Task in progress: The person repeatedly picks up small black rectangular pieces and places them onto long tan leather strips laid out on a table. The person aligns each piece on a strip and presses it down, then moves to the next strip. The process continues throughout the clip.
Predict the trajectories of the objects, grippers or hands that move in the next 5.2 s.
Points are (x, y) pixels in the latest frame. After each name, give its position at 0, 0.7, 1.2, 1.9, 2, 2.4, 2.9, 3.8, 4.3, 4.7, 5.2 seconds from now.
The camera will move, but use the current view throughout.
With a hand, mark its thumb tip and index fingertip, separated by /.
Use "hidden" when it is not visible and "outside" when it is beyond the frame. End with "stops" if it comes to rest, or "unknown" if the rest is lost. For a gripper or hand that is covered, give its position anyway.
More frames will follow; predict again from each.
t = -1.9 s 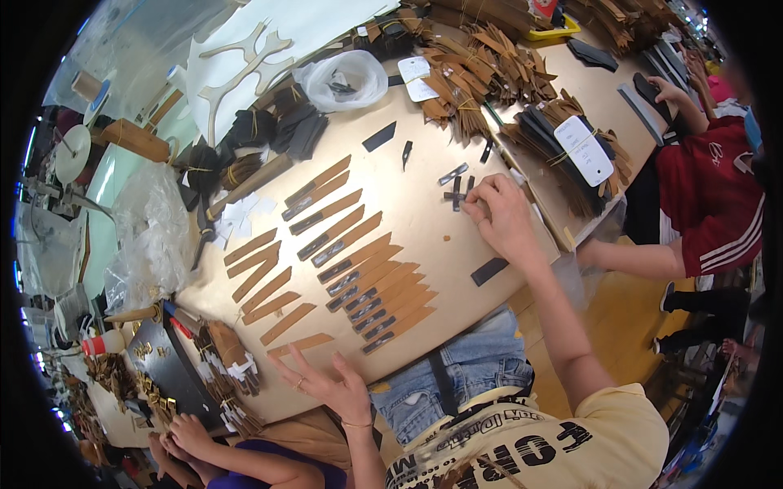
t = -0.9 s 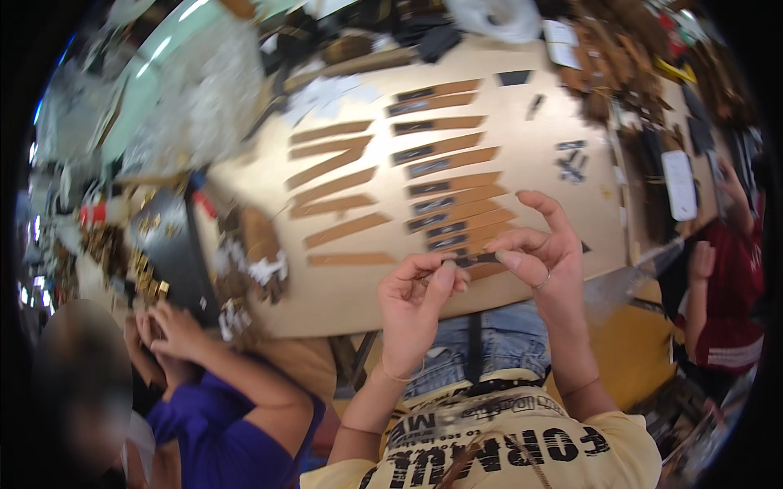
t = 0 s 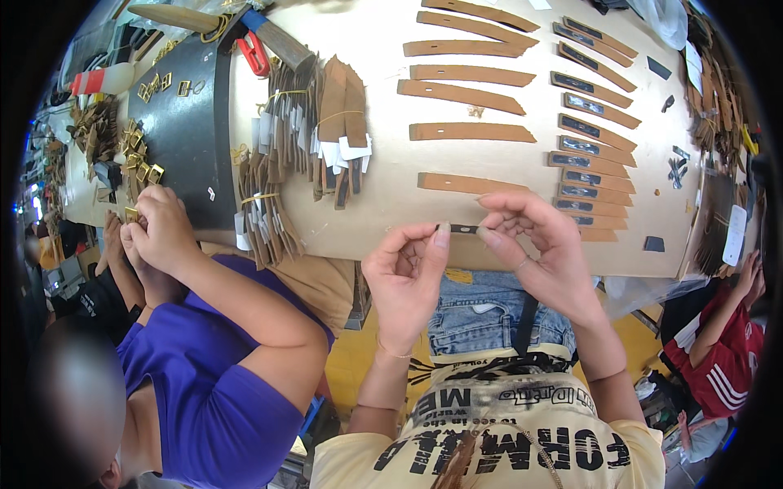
small black rectangular piece: (464, 229) (448, 186) stops
small black rectangular piece: (675, 175) (675, 175) (675, 175) (675, 175) (675, 175) (675, 175) (669, 173) (662, 231) (672, 229) (675, 234) (668, 240)
left hand: (441, 234)/(437, 227) (432, 195)/(427, 190) (432, 195)/(426, 191) (422, 226)/(430, 182) (420, 226)/(425, 180) (395, 216)/(403, 173) (453, 221)/(426, 191) (642, 241)/(649, 221) (659, 236)/(669, 225) (658, 244)/(675, 231) (654, 242)/(662, 229)
right hand: (490, 237)/(484, 195) (472, 195)/(487, 155) (470, 191)/(486, 153) (447, 225)/(447, 181) (441, 229)/(444, 180) (515, 232)/(529, 196) (672, 190)/(684, 170) (666, 252)/(683, 210) (670, 259)/(672, 251) (673, 253)/(674, 246) (668, 250)/(669, 248)

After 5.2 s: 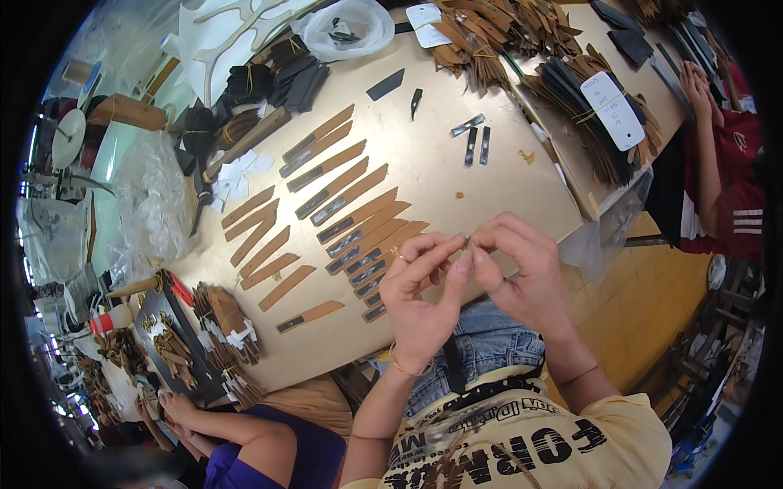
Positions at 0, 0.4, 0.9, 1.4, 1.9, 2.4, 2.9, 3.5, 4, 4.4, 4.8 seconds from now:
small black rectangular piece: (467, 243) (460, 242) (375, 241) (329, 315) (282, 336) (278, 338) (274, 346) (265, 332) (252, 331) (254, 310) (249, 317)
left hand: (457, 256)/(458, 238) (454, 252)/(455, 235) (344, 251)/(358, 239) (329, 311)/(340, 297) (317, 332)/(317, 316) (324, 329)/(310, 315) (314, 339)/(307, 329) (314, 313)/(281, 292) (291, 336)/(288, 320) (298, 311)/(295, 309) (296, 316)/(293, 315)
right hand: (473, 253)/(478, 247) (472, 255)/(472, 248) (608, 222)/(605, 223) (451, 262)/(438, 230) (327, 318)/(326, 311) (322, 324)/(319, 314) (466, 190)/(481, 197) (314, 313)/(300, 291) (303, 321)/(298, 311) (301, 293)/(286, 278) (301, 305)/(286, 288)

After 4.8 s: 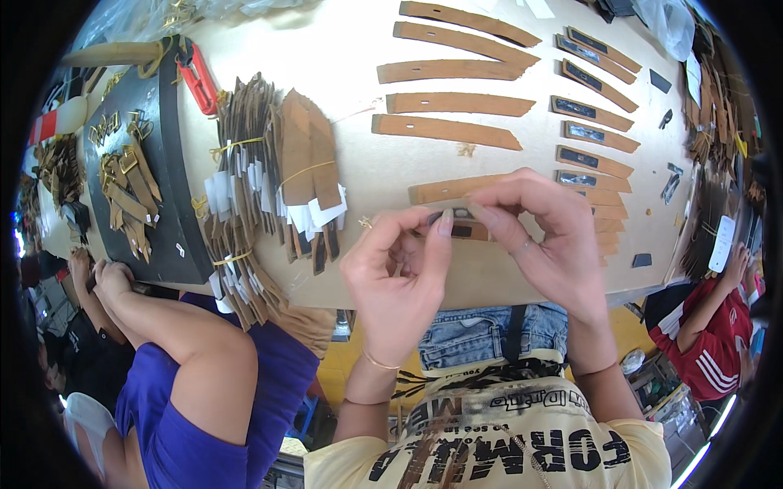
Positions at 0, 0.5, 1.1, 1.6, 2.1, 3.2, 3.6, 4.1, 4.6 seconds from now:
small black rectangular piece: (450, 214) (443, 191) stops
small black rectangular piece: (668, 187) (668, 187) (668, 187) (668, 187) (668, 187) (654, 246) (647, 245) (643, 238) (641, 240)
left hand: (441, 221)/(435, 217) (428, 204)/(420, 199) (427, 201)/(420, 202) (407, 234)/(419, 187) (372, 230)/(389, 177) (664, 272)/(682, 259) (657, 262)/(675, 256) (646, 254)/(666, 249) (644, 252)/(663, 247)
right hand: (481, 217)/(476, 179) (466, 187)/(486, 150) (462, 189)/(488, 159) (460, 203)/(449, 180) (556, 208)/(564, 177) (669, 276)/(701, 254) (663, 272)/(686, 249) (665, 271)/(691, 238) (666, 270)/(693, 238)

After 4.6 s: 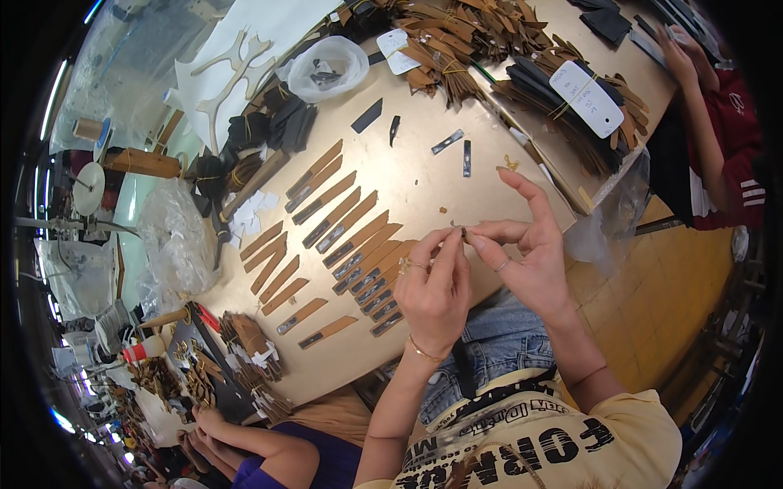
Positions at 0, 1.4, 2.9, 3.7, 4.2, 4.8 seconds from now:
small black rectangular piece: (464, 233) (527, 183) (312, 314) (305, 303) (300, 306) (296, 311)
small black rectangular piece: hidden (435, 164) hidden hidden hidden (448, 113)
left hand: (454, 248)/(456, 229) (423, 179)/(416, 164) (294, 326)/(291, 319) (295, 312)/(290, 311) (288, 319)/(279, 310) (297, 334)/(285, 310)
right hand: (474, 243)/(504, 169) (543, 191)/(582, 147) (303, 314)/(288, 283) (298, 296)/(282, 277) (301, 302)/(287, 281) (311, 329)/(304, 299)

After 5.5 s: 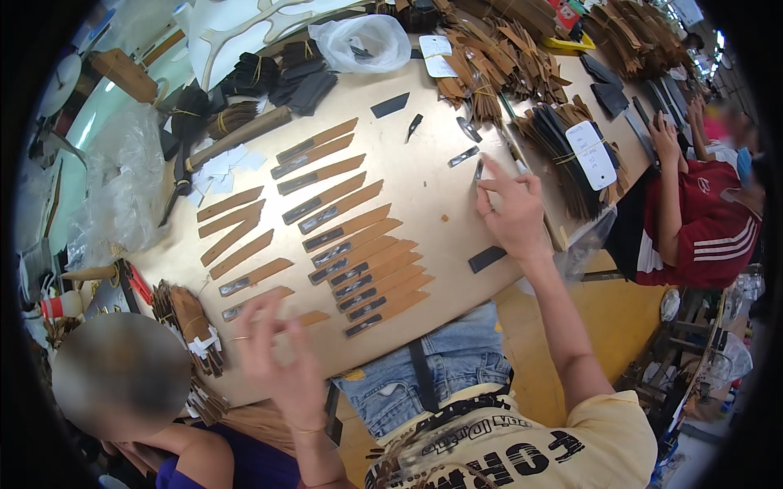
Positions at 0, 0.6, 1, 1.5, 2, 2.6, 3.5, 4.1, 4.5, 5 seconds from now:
small black rectangular piece: (478, 172) (440, 293) (330, 335) (226, 281) (225, 267) stops
small black rectangular piece: (464, 156) (464, 156) (464, 156) (464, 156) (464, 156) (464, 156) (464, 156) (456, 162) (419, 227) (435, 266)
left hand: (291, 319)/(275, 291) (424, 309)/(426, 292) (332, 342)/(322, 322) (226, 284)/(229, 284) (227, 269)/(229, 277) (228, 270)/(229, 277) (235, 298)/(230, 272) (215, 298)/(197, 273) (395, 293)/(383, 265) (420, 279)/(423, 259)
right hand: (488, 192)/(487, 156) (476, 280)/(471, 216) (348, 328)/(332, 310) (247, 279)/(242, 268) (247, 261)/(243, 244) (247, 261)/(242, 228) (259, 282)/(242, 259) (454, 171)/(463, 132) (448, 223)/(465, 173) (451, 272)/(443, 253)

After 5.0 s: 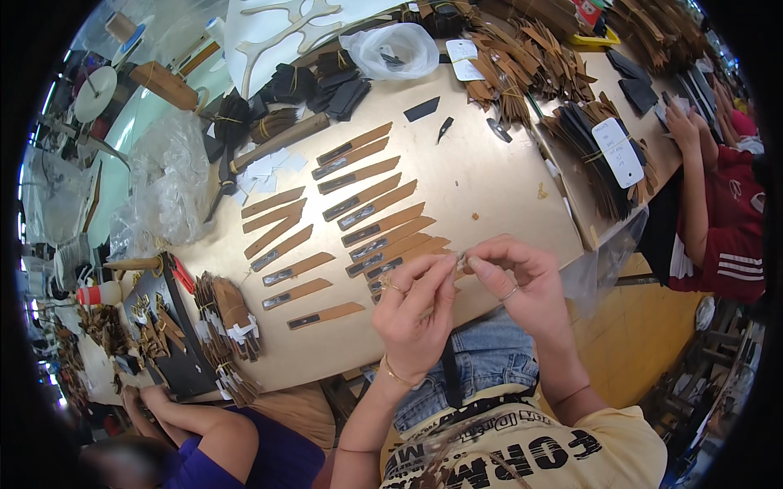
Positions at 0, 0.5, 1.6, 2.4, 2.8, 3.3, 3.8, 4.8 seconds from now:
small black rectangular piece: (462, 260) (477, 263) (451, 263) (266, 278) (266, 245) stops
left hand: (448, 273)/(450, 254) (466, 273)/(471, 255) (424, 270)/(429, 259) (266, 286)/(269, 277) (254, 252)/(257, 253) (260, 253)/(259, 254) (261, 253)/(258, 252) (252, 271)/(250, 251)
right hand: (477, 267)/(471, 249) (488, 271)/(483, 262) (612, 236)/(612, 222) (278, 279)/(267, 261) (278, 241)/(276, 233) (274, 241)/(276, 236) (273, 240)/(270, 219) (350, 224)/(341, 204)

